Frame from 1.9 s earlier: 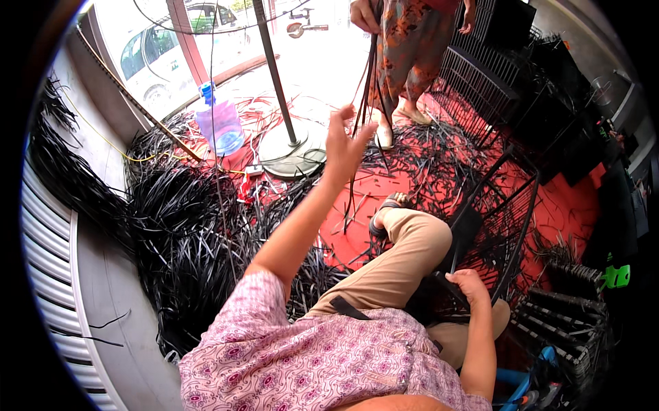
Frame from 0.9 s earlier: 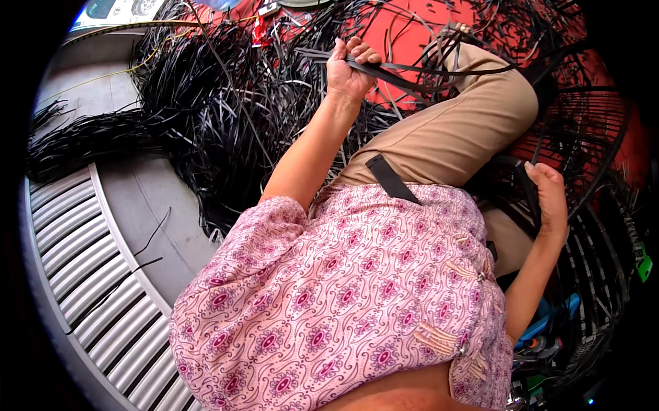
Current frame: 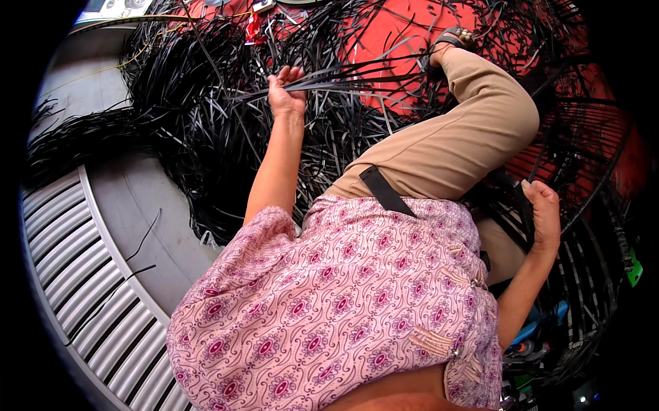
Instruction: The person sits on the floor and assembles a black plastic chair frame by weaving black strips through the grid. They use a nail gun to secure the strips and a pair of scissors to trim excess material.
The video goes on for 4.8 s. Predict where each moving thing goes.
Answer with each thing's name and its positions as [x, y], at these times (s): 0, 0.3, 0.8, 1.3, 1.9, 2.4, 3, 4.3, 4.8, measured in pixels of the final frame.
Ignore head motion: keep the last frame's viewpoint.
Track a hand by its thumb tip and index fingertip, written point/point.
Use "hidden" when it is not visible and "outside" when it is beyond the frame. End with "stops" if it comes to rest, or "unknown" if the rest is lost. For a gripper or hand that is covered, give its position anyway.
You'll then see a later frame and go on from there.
bunch of black plastic strips: [327, 79] [290, 102] [277, 154] [280, 162] [273, 138] [266, 93] [258, 16] hidden hidden
black chair frame: [571, 144] [572, 148] [571, 144] [564, 144] [571, 144] [576, 149] [572, 154] [581, 148] [586, 149]
left hand: [265, 78]/[286, 69] [232, 106]/[249, 105] [238, 148]/[238, 161] [240, 154]/[249, 167] [242, 121]/[255, 130] [233, 87]/[250, 92] outside/[258, 4] unknown
right hand: [525, 180]/[526, 194] [524, 181]/[526, 195] [526, 180]/[525, 189] [531, 179]/[532, 191] [528, 179]/[530, 191] [523, 175]/[525, 190] [523, 170]/[520, 184] [512, 167]/[508, 174] [515, 167]/[511, 174]

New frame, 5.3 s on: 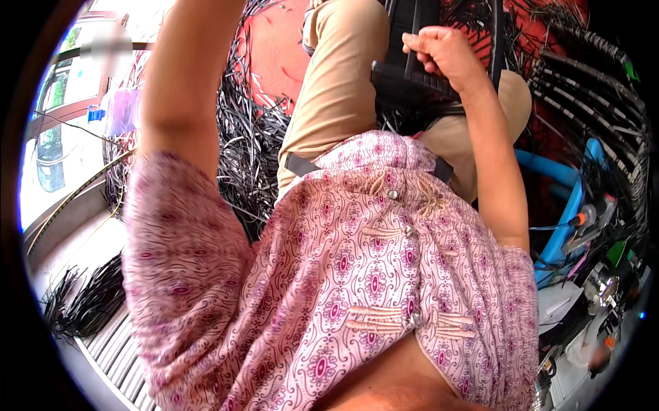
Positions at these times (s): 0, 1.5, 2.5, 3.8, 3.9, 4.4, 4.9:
black chair frame: [438, 46] [438, 33] [434, 29] [436, 38] [439, 39] [431, 62] [466, 32]
left hand: outside [437, 58]/[415, 67] [395, 24]/[402, 37] [419, 33]/[416, 49] [414, 26]/[417, 50] outside unknown
right hand: [401, 32]/[408, 49] [445, 87]/[453, 72] [409, 44]/[415, 51] [396, 75]/[394, 71] [398, 65]/[400, 63] outside unknown

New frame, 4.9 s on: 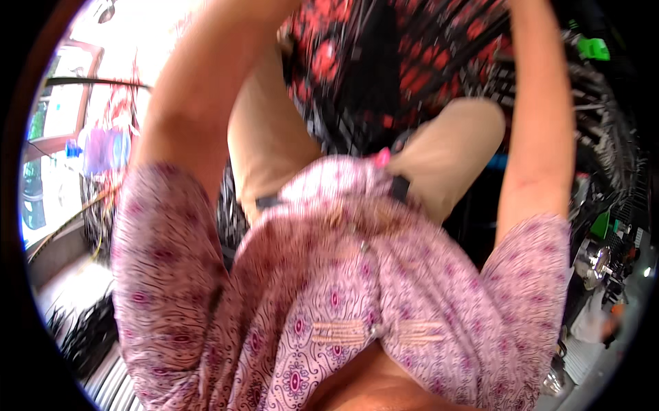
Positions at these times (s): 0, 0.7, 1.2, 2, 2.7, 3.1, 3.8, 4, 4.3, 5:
black chair frame: [412, 51] [406, 37] [389, 11] [418, 36] [425, 30] [413, 23] [411, 26] [409, 27] [405, 25] [408, 39]
gray pneumatic nail gun: [571, 194] [571, 194] [571, 194] [575, 199] [545, 130] [463, 37] [459, 29] [456, 29] [450, 23] [563, 232]
right hand: outside outside [581, 75]/[600, 76] [571, 197]/[573, 198] [516, 150]/[565, 127] [464, 86]/[505, 25] [467, 79]/[502, 23] [464, 81]/[501, 24] [451, 65]/[489, 32] [561, 223]/[564, 224]

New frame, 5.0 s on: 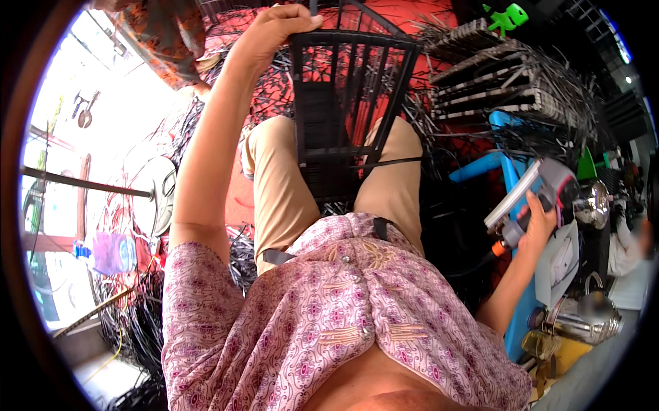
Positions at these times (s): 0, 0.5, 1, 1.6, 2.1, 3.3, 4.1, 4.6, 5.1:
black chair frame: [345, 103] [342, 101] [352, 88] stops
gray pneumatic nail gun: [535, 197] [516, 193] [537, 184] [514, 143] [516, 162] [476, 198] [445, 192] [441, 176] [449, 175]
left hand: [316, 21]/[308, 29] [300, 23]/[301, 25] [428, 129]/[433, 122] [493, 169]/[490, 172] [501, 162]/[490, 163] [458, 137]/[461, 154] [443, 157]/[447, 169] [450, 149]/[450, 163] [466, 147]/[463, 158]
right hand: [530, 191]/[535, 190] [510, 194]/[516, 193] [540, 210]/[529, 179] [526, 145]/[524, 114] [506, 130]/[511, 118] [533, 241]/[545, 235] [534, 261]/[535, 262] [524, 247]/[528, 245] [552, 237]/[555, 238]

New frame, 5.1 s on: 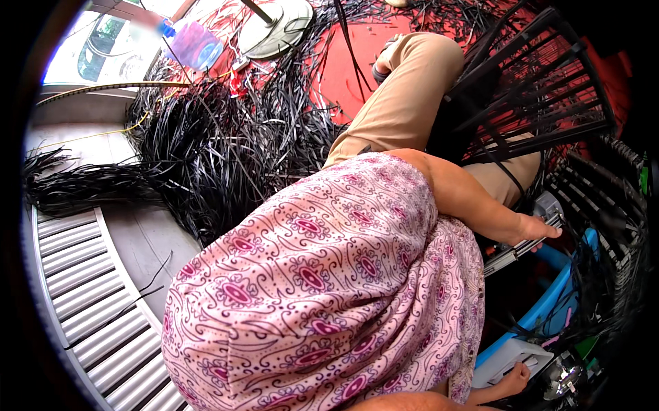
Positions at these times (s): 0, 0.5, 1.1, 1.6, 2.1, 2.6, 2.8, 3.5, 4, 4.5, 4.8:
gray pneumatic nail gun: [530, 236] [527, 234] [533, 222] [533, 213] [524, 207] [525, 204] [521, 198] [525, 197] [524, 210] [521, 220] [522, 221]
left hand: [559, 232]/[548, 236] [558, 217]/[549, 234] [559, 175]/[563, 214] [553, 183]/[556, 215] [542, 186]/[539, 217] [547, 180]/[548, 209] [545, 189]/[548, 216] [544, 175]/[545, 203] [552, 183]/[545, 220] [543, 160]/[548, 212] [543, 145]/[558, 204]
right hand: [522, 364]/[522, 367] [552, 380]/[555, 372] [557, 220]/[562, 210] [568, 216]/[593, 211] unknown

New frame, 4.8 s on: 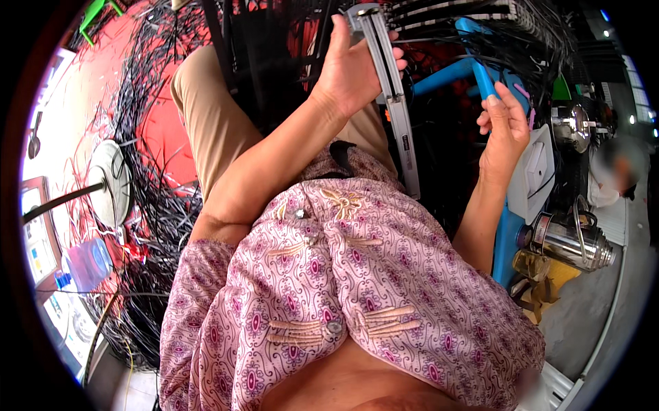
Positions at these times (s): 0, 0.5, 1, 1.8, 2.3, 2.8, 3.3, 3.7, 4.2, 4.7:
gray pneumatic nail gun: [387, 82] [394, 92] [405, 110] [401, 112] [401, 112] [414, 103] [408, 94] [407, 92] [415, 77] [459, 37]
strip of metal nails: hidden hidden hidden hidden [556, 172] [452, 77] [408, 64] [402, 61] hidden hidden
left hand: [329, 18]/[398, 36] [341, 22]/[399, 44] [378, 36]/[413, 64] [391, 48]/[409, 76] [391, 49]/[411, 77] [398, 48]/[426, 78] [394, 46]/[424, 70] [390, 44]/[423, 67] [369, 12]/[426, 42] outside/[477, 6]
right hand: [492, 98]/[496, 86] [474, 135]/[469, 126] [564, 183]/[564, 177] [537, 176]/[535, 168] [555, 178]/[560, 171] [460, 82]/[465, 69] [412, 65]/[422, 55] [406, 62]/[416, 53] [422, 118]/[445, 70] [458, 8]/outside

